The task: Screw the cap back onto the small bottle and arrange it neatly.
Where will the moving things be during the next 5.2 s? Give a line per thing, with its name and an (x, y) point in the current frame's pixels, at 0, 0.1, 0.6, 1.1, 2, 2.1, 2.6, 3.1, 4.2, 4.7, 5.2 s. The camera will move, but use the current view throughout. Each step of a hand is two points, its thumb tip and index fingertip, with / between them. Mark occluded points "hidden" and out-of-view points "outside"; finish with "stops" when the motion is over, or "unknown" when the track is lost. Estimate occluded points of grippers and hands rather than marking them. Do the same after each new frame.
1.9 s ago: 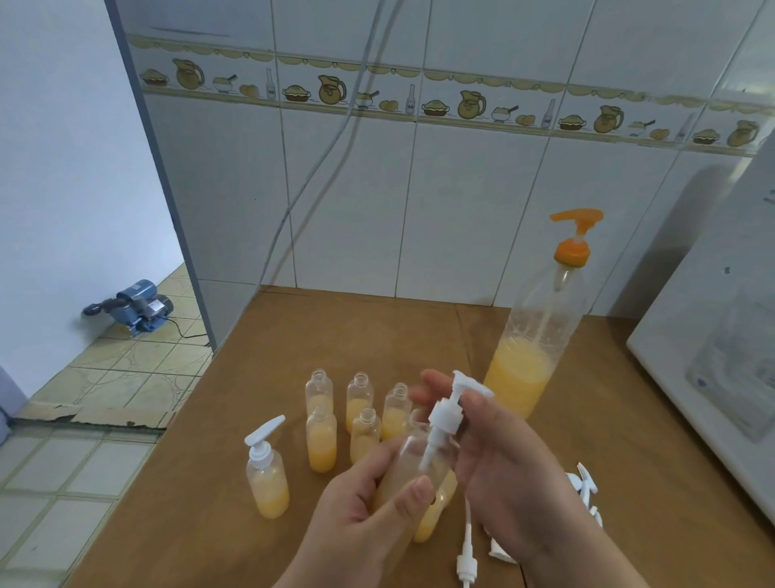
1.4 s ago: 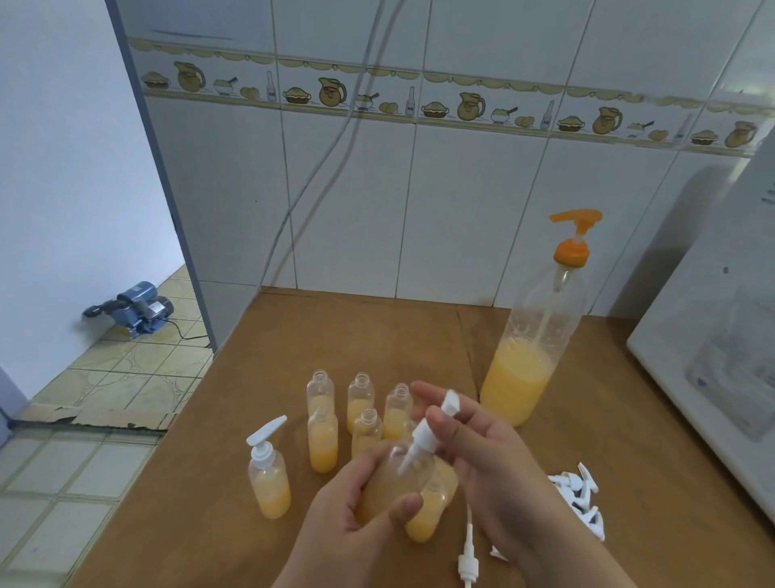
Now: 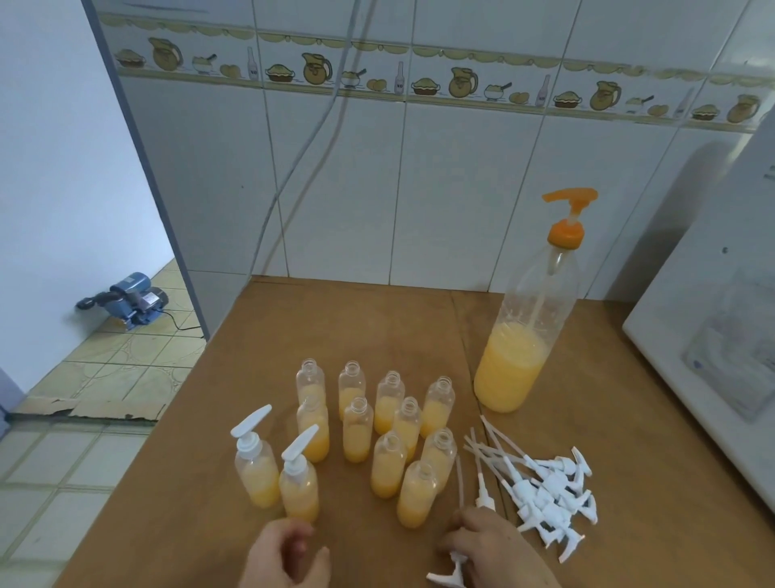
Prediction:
small clear bottle of orange liquid: (387, 466) (387, 466) (389, 463) (374, 471) (407, 486) (405, 491) (395, 470) (391, 471) (388, 483) (394, 494) (376, 514)
white pump cap: (458, 556) (458, 556) (479, 534) (547, 451) (492, 423) (451, 441) (424, 422) (417, 421) (416, 429) (420, 437) (406, 447)
left hand: (334, 553)/(321, 538) (374, 565)/(375, 531) (400, 479)/(382, 437) (394, 476)/(371, 438) (426, 510)/(411, 447) (434, 515)/(416, 448) (417, 505)/(393, 423) (416, 496)/(394, 417) (417, 498)/(395, 421) (428, 497)/(403, 432) (399, 498)/(384, 444)
right hand: (451, 570)/(442, 587) (450, 567)/(441, 582) (484, 541)/(449, 517) (535, 460)/(540, 435) (488, 419)/(481, 409) (446, 444)/(442, 437) (411, 414)/(418, 411) (431, 423)/(426, 397) (420, 432)/(411, 402) (418, 418)/(419, 411) (401, 436)/(405, 421)

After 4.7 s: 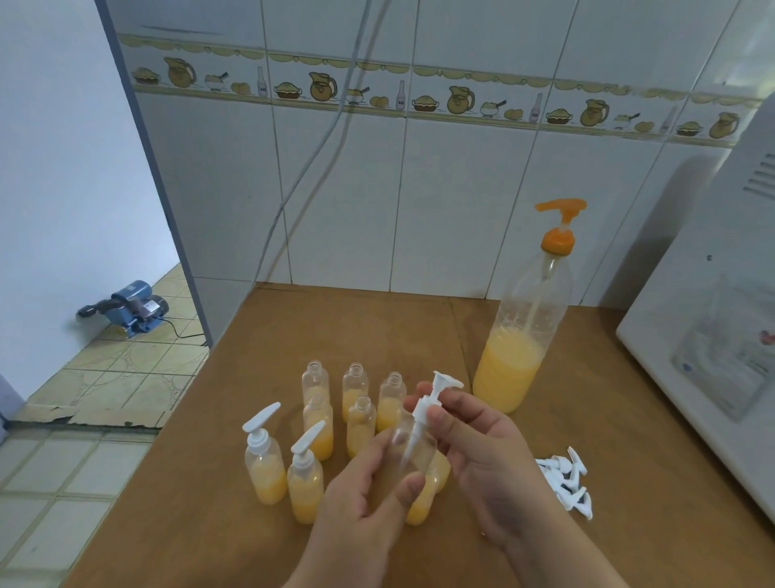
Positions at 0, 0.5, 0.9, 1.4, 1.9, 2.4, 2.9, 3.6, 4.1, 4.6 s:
small clear bottle of orange liquid: (406, 458) (389, 478) (379, 494) (365, 499) stops
small clear bottle of orange liquid: (421, 501) (421, 501) (421, 501) (421, 501) (421, 501) (424, 485) (440, 494) (451, 480) (449, 467) (453, 470)
white pump cap: (427, 407) (414, 428) (387, 456) (363, 470) stops
white pump cap: (486, 502) (486, 502) (486, 502) (486, 502) (481, 499) (544, 475) (575, 460) (488, 429) (484, 402) (482, 411)
left hand: (432, 481)/(407, 423) (403, 488)/(389, 435) (391, 494)/(372, 451) (374, 502)/(357, 464) (392, 551)/(369, 538) (436, 494)/(401, 456) (465, 538)/(434, 455) (489, 529)/(456, 430) (492, 517)/(448, 408) (499, 511)/(461, 421)
right hand: (422, 407)/(422, 402) (405, 428)/(409, 414) (418, 448)/(425, 428) (544, 477)/(536, 465) (469, 483)/(473, 470) (520, 470)/(527, 461) (585, 455)/(559, 451) (459, 400)/(463, 370) (524, 412)/(482, 350) (488, 401)/(459, 404)

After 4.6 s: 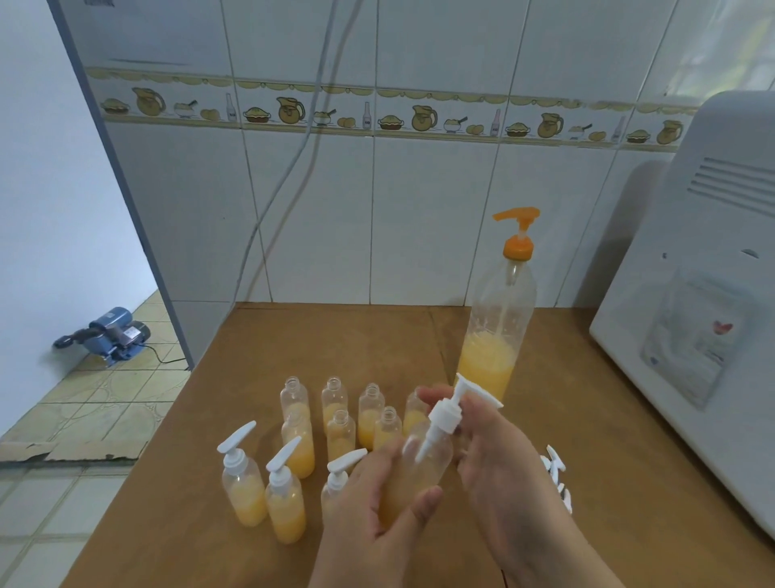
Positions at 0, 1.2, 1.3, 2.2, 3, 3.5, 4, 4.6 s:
small clear bottle of orange liquid: (415, 473) (400, 504) (392, 510) (372, 491) stops
small clear bottle of orange liquid: (420, 458) (420, 458) (420, 458) (420, 458) (420, 458) (444, 459) (457, 460) (451, 429)
white pump cap: (446, 415) (413, 462) (400, 471) (374, 453) stops
white pump cap: hidden hidden hidden hidden (514, 477) (548, 458) (566, 434) (472, 384)
left hand: (456, 509)/(423, 425) (419, 505)/(406, 465) (420, 516)/(401, 468) (430, 567)/(403, 515) (482, 552)/(439, 476) (452, 470)/(431, 442) (470, 474)/(452, 432) (468, 431)/(481, 402)
right hand: (445, 404)/(425, 409) (399, 485)/(398, 468) (387, 487)/(384, 464) (504, 452)/(507, 427) (506, 475)/(510, 474) (538, 469)/(539, 447) (589, 435)/(564, 412) (488, 360)/(464, 356)

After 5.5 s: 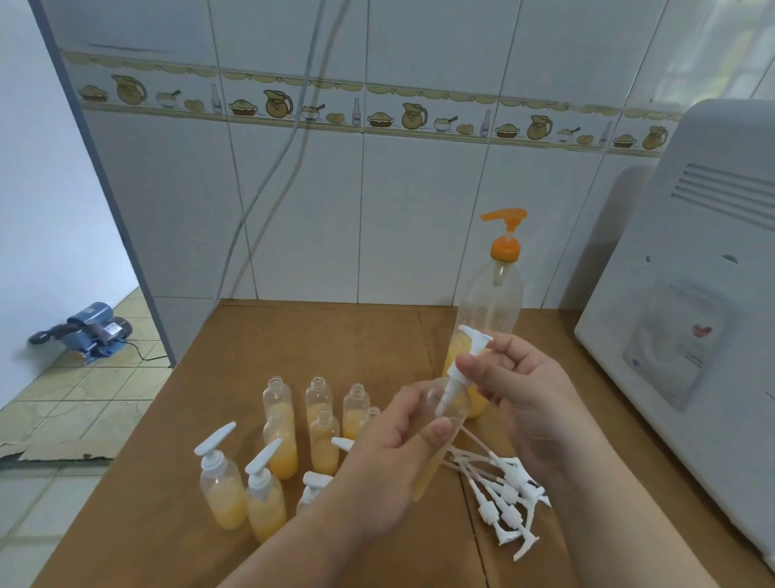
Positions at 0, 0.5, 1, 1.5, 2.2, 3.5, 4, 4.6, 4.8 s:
small clear bottle of orange liquid: (436, 427) (438, 417) (440, 450) (387, 490) stops
small clear bottle of orange liquid: (277, 400) (277, 400) (277, 400) (277, 400) (265, 393) (317, 374) (335, 375) (352, 371) (350, 372)
white pump cap: (461, 371) (457, 369) (458, 392) (391, 457) stops
white pump cap: hidden hidden hidden hidden (487, 509) (401, 347) (383, 332) (389, 326) (390, 325)
left hand: (452, 416)/(464, 382) (452, 411)/(457, 379) (361, 370)/(361, 330) (247, 421)/(255, 389) (278, 398)/(277, 392) (338, 389)/(343, 323) (370, 382)/(368, 342) (375, 376)/(381, 337) (376, 374)/(381, 337)
right hand: (459, 361)/(457, 338) (452, 369)/(442, 370) (453, 398)/(453, 373) (387, 475)/(383, 449) (470, 488)/(476, 489) (398, 359)/(365, 312) (401, 294)/(376, 299) (363, 318)/(388, 334) (358, 328)/(374, 321)

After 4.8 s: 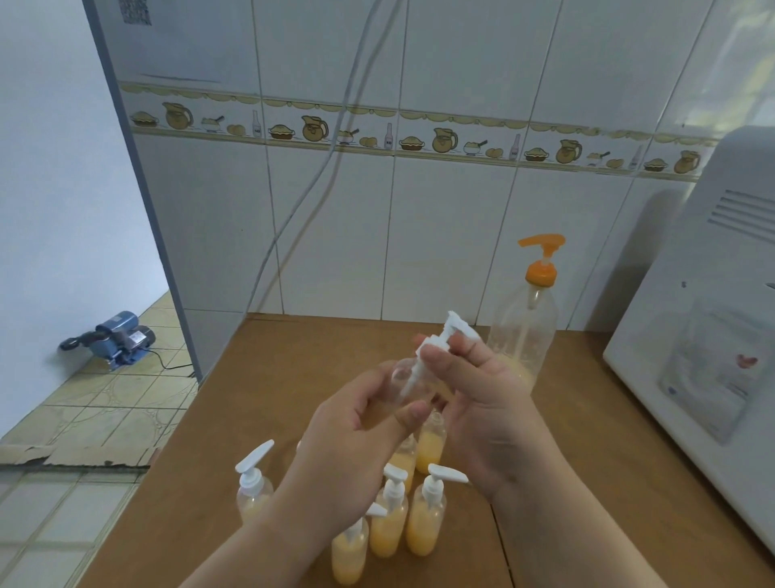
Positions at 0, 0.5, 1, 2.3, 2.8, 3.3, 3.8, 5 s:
small clear bottle of orange liquid: (397, 398) (395, 400) (398, 413) (276, 453) stops
small clear bottle of orange liquid: (311, 464) (311, 464) (311, 464) (311, 464) (315, 461) (320, 459) (321, 390) (396, 436)
white pump cap: (434, 350) (429, 357) (432, 365) (268, 411) stops
white pump cap: hidden hidden hidden (546, 547) (543, 548) (540, 549) (566, 431) (418, 359)
left hand: (427, 401)/(430, 363) (426, 413)/(428, 370) (433, 421)/(419, 370) (227, 419)/(231, 414) unknown
right hand: (412, 356)/(422, 347) (428, 344)/(413, 349) (430, 362)/(415, 367) (520, 573)/(539, 555) unknown

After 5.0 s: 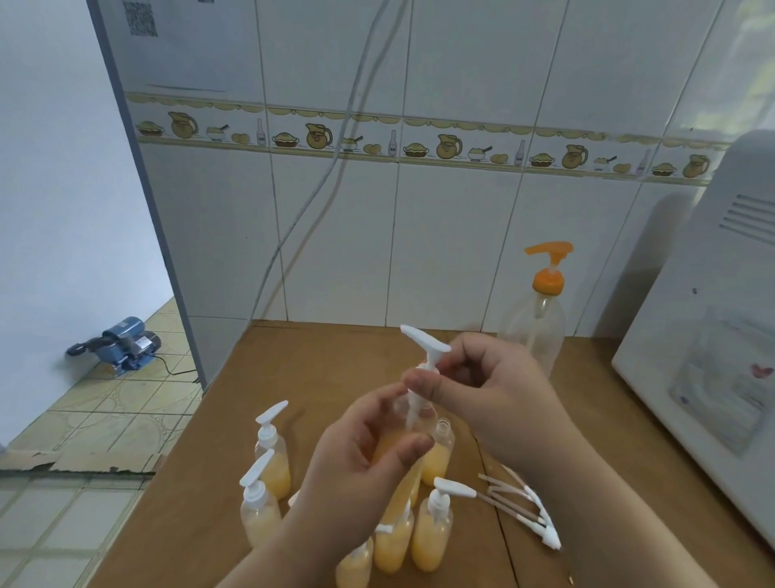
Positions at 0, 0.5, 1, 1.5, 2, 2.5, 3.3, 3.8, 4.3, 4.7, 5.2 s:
small clear bottle of orange liquid: (401, 451) (407, 446) (399, 455) (392, 449) (396, 434) (316, 396) (316, 488) (324, 500) stops
small clear bottle of orange liquid: (360, 475) (360, 475) (360, 475) (360, 475) (360, 475) (360, 475) (360, 475) (360, 475) (361, 480) (371, 459) (378, 387)
white pump cap: (424, 376) (434, 376) (423, 374) (417, 372) (430, 381) (319, 345) (319, 449) (320, 456) (322, 464) (324, 471) hidden
white pump cap: hidden hidden hidden hidden hidden (555, 537) (555, 537) (553, 540) (549, 543) (584, 504) (548, 348)
left hand: (433, 448)/(422, 388) (440, 433)/(429, 381) (433, 431)/(426, 390) (429, 425)/(423, 386) (439, 429)/(435, 382) (336, 369)/(326, 343) (330, 463)/(326, 439) (308, 459)/(336, 432) (372, 482)/(354, 457) (372, 449)/(366, 429) (391, 352)/(399, 361)
right hand: (407, 381)/(423, 383) (415, 376)/(424, 373) (427, 379)/(420, 352) (431, 371)/(407, 365) (424, 380)/(413, 367) (589, 411)/(598, 369) (578, 528)/(579, 512) (548, 541)/(541, 512) (534, 534)/(531, 513) (562, 526)/(571, 497) (529, 358)/(531, 334)

